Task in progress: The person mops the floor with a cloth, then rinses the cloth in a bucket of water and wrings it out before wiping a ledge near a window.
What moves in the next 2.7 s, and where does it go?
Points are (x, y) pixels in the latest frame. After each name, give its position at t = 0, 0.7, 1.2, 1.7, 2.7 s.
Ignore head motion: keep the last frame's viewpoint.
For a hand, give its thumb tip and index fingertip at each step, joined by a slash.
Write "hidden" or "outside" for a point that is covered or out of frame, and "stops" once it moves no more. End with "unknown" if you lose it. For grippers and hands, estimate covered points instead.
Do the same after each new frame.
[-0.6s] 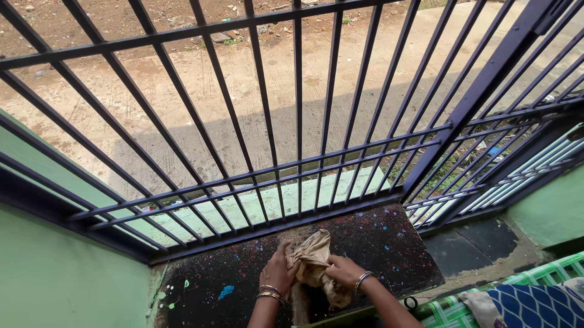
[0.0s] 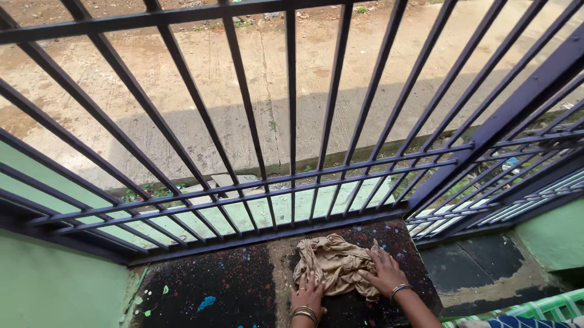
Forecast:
crumpled beige cloth: (336, 266) (162, 306) (257, 256) (391, 240) (379, 227)
left hand: (325, 306)/(321, 278) outside (253, 287)/(249, 262) (381, 264)/(384, 247) (350, 280)/(351, 236)
right hand: (359, 273)/(367, 250) outside/(149, 318) (266, 279)/(264, 256) (398, 266)/(407, 250) (370, 235)/(391, 224)

